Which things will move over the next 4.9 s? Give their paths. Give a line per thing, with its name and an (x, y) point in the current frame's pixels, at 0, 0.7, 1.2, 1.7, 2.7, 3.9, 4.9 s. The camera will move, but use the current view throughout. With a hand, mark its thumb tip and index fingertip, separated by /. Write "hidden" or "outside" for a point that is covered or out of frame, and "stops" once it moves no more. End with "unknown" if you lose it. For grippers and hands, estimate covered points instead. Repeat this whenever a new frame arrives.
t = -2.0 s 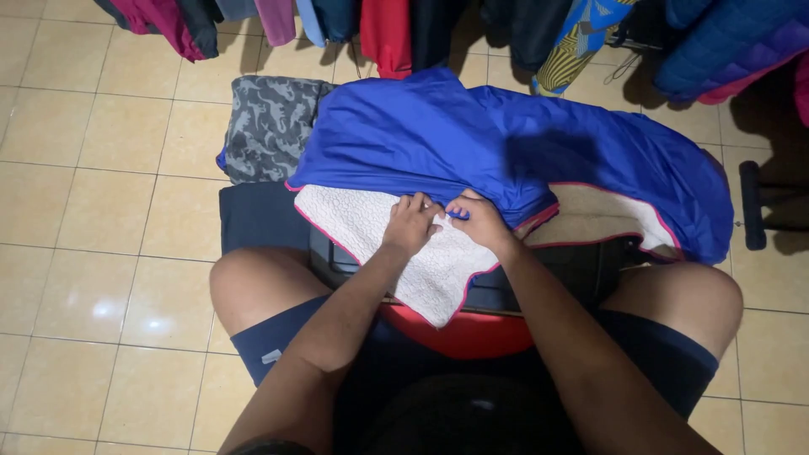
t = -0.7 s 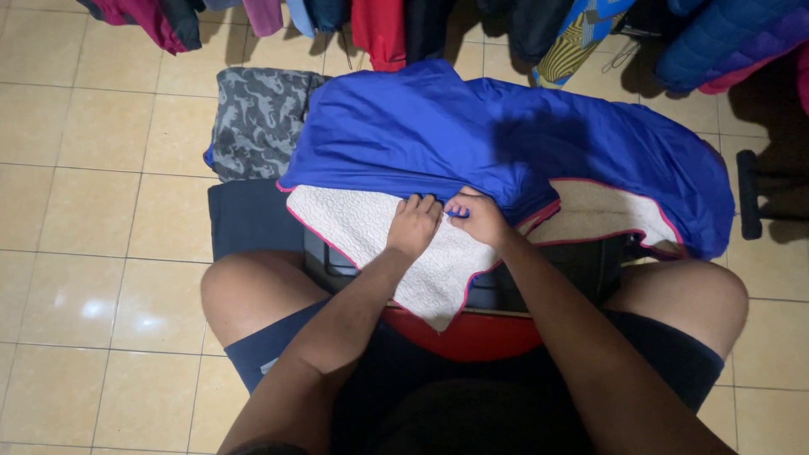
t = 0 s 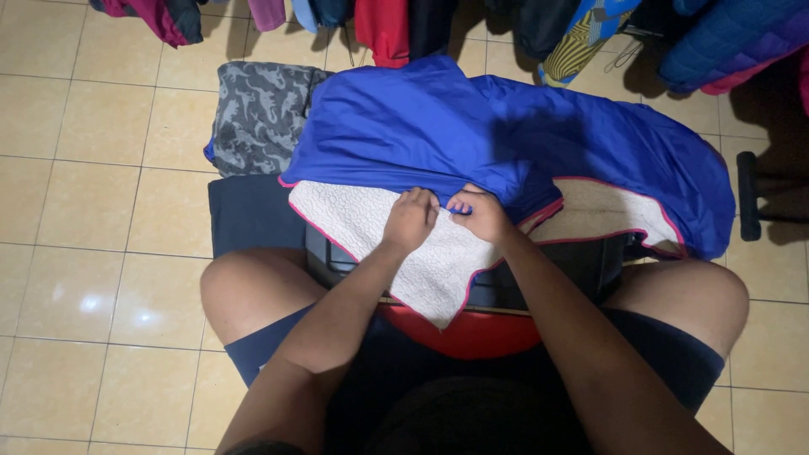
blue fleece-lined jacket with pink zipper: (483, 164) (485, 164) (486, 165) (487, 166) (490, 166) (491, 167) (498, 172)
left hand: (436, 208)/(431, 207) (436, 209)/(435, 207) (440, 210)/(435, 209) (442, 213)/(437, 208) (440, 213)/(432, 209) (436, 218)/(434, 211) (291, 182)/(278, 167)
right hand: (453, 218)/(449, 208) (453, 218)/(449, 208) (454, 218)/(449, 208) (453, 218)/(449, 208) (454, 217)/(450, 208) (453, 216)/(449, 208) (476, 239)/(458, 216)

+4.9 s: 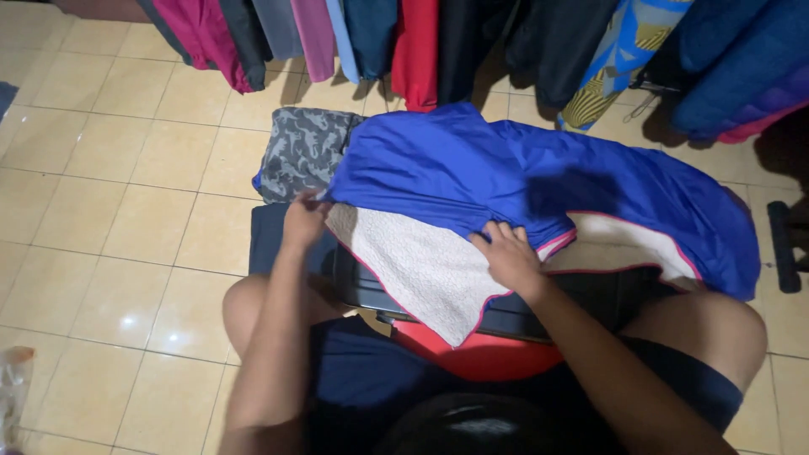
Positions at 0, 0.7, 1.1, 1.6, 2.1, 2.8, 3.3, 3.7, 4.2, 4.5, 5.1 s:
blue fleece-lined jacket with pink zipper: (512, 202) (495, 201) (496, 193) (503, 200) (517, 199) (532, 201) (526, 200) (518, 197) (514, 193) (511, 189) (523, 193)
left hand: (327, 204)/(318, 190) (393, 203)/(391, 214) (383, 189)/(390, 194) (365, 230)/(336, 232) (341, 217)/(341, 224) (369, 246)/(370, 240) (407, 269)/(400, 270) (397, 227)/(408, 245) (363, 209)/(369, 221) (375, 228)/(348, 221) (442, 323)/(447, 293)
right hand: (491, 263)/(474, 241) (511, 183)/(518, 203) (512, 224)/(513, 226) (574, 235)/(582, 202) (601, 189)/(598, 193) (806, 209)/outside (472, 314)/(458, 264) (449, 270)/(441, 258) (451, 304)/(450, 301) (458, 318)/(454, 313) (467, 295)/(472, 309)

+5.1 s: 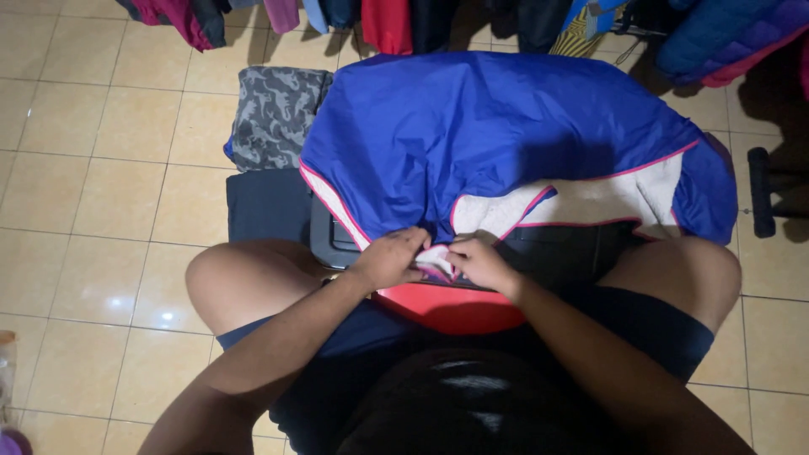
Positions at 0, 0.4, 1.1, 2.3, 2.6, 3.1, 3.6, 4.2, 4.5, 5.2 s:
blue fleece-lined jacket with pink zipper: (499, 142) (504, 135) (508, 139) (503, 137) (502, 136) (504, 135) (502, 137) (504, 136) (518, 135) (554, 131)
left hand: (421, 279)/(425, 248) (434, 245)/(433, 238) (433, 230)/(435, 224) (439, 229)/(439, 226) (435, 230)/(437, 227) (429, 222)/(431, 216) (430, 223)/(430, 217) (436, 235)/(425, 212) (385, 198)/(393, 184) (376, 178)/(370, 150)
right hand: (446, 251)/(451, 264) (447, 240)/(443, 247) (448, 230)/(440, 210) (456, 215)/(449, 216) (452, 215)/(451, 215) (446, 225)/(443, 223) (452, 229)/(443, 219) (441, 226)/(437, 217) (522, 203)/(520, 191) (665, 194)/(663, 183)

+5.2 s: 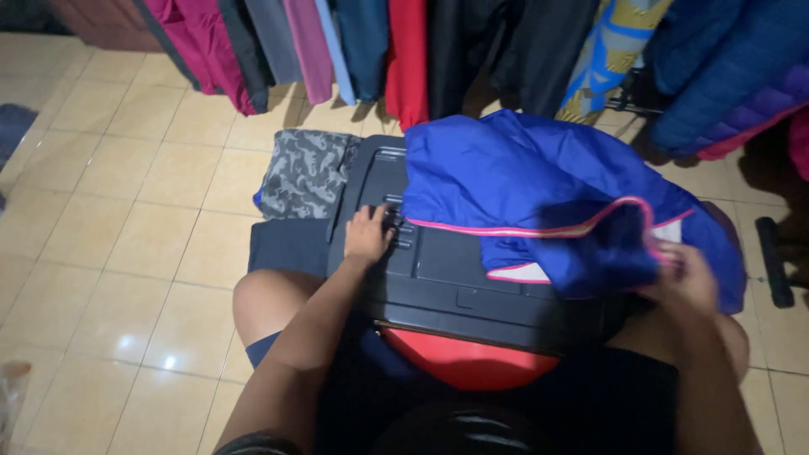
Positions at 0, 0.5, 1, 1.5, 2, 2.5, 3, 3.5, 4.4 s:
blue fleece-lined jacket with pink zipper: (556, 196) (563, 199) (520, 192) (518, 204) (519, 198) (505, 198) (497, 194) (496, 187) (492, 194)
left hand: (392, 231)/(388, 205) (398, 210)/(386, 201) (337, 203)/(329, 201) (362, 214)/(364, 212) (354, 206)/(352, 200) (339, 202)/(342, 193) (333, 192)/(335, 184) (307, 197)/(308, 165) (358, 214)/(365, 199)
right hand: (663, 258)/(661, 248) (600, 275)/(617, 245) (621, 251)/(627, 246) (349, 242)/(362, 230) (359, 217)/(359, 219) (360, 201)/(358, 210) (365, 199)/(360, 208) (397, 206)/(393, 216) (376, 202)/(373, 208)

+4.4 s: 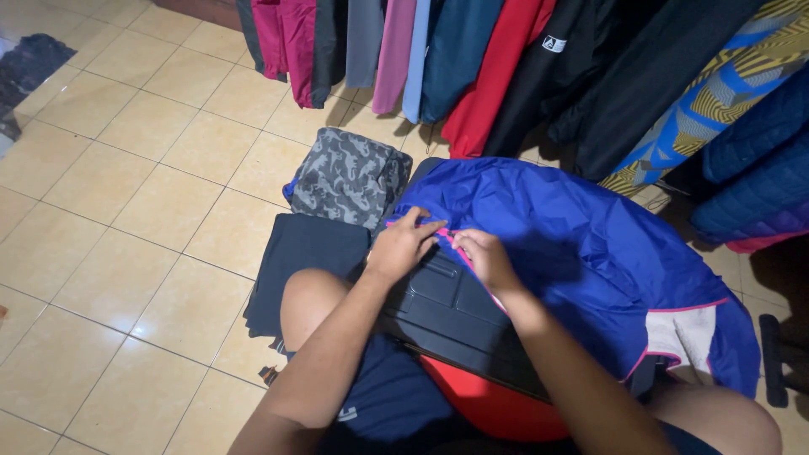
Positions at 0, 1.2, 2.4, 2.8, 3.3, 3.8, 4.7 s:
blue fleece-lined jacket with pink zipper: (582, 253) (570, 248) (565, 256) (573, 250) (565, 248) (553, 245) (583, 254)
left hand: (433, 241)/(443, 227) (409, 225)/(420, 219) (456, 271)/(467, 246) (409, 226)/(425, 213) (446, 241)/(453, 239) (320, 197)/(330, 189) (394, 212)/(402, 198)
right hand: (454, 233)/(449, 238) (459, 261)/(453, 265) (503, 262)/(496, 271) (474, 273)/(464, 276) (473, 256)/(463, 256) (484, 266)/(475, 274) (497, 265)/(489, 273)

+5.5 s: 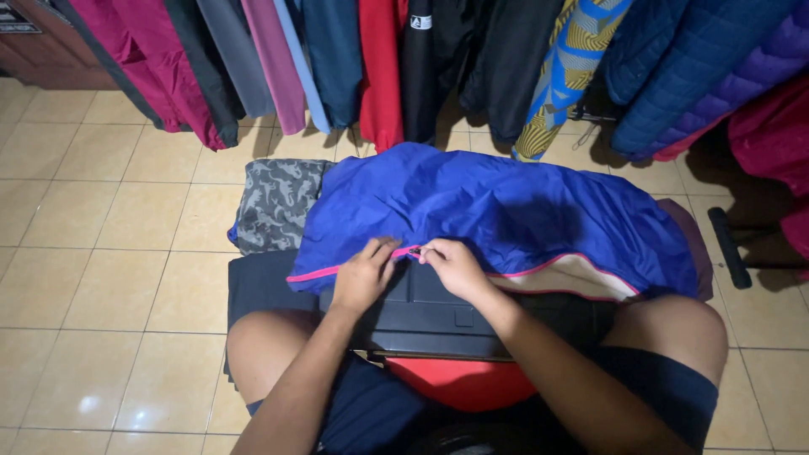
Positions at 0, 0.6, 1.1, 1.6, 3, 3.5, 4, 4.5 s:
blue fleece-lined jacket with pink zipper: (493, 217) (478, 207) (491, 216) (493, 218) (480, 216) (479, 215) (480, 213) (505, 203)
left hand: (391, 263)/(400, 247) (257, 238)/(269, 213) (412, 269)/(411, 240) (358, 256)/(368, 226) (291, 238)/(296, 225) (396, 258)/(399, 246) (391, 241)/(394, 234) (408, 202)/(415, 195)
right hand: (426, 252)/(419, 260) (454, 245)/(445, 253) (437, 244)/(429, 252) (440, 246)/(436, 257) (444, 256)/(439, 264) (448, 261)/(439, 258) (520, 273)/(514, 279) (581, 277)/(569, 272)

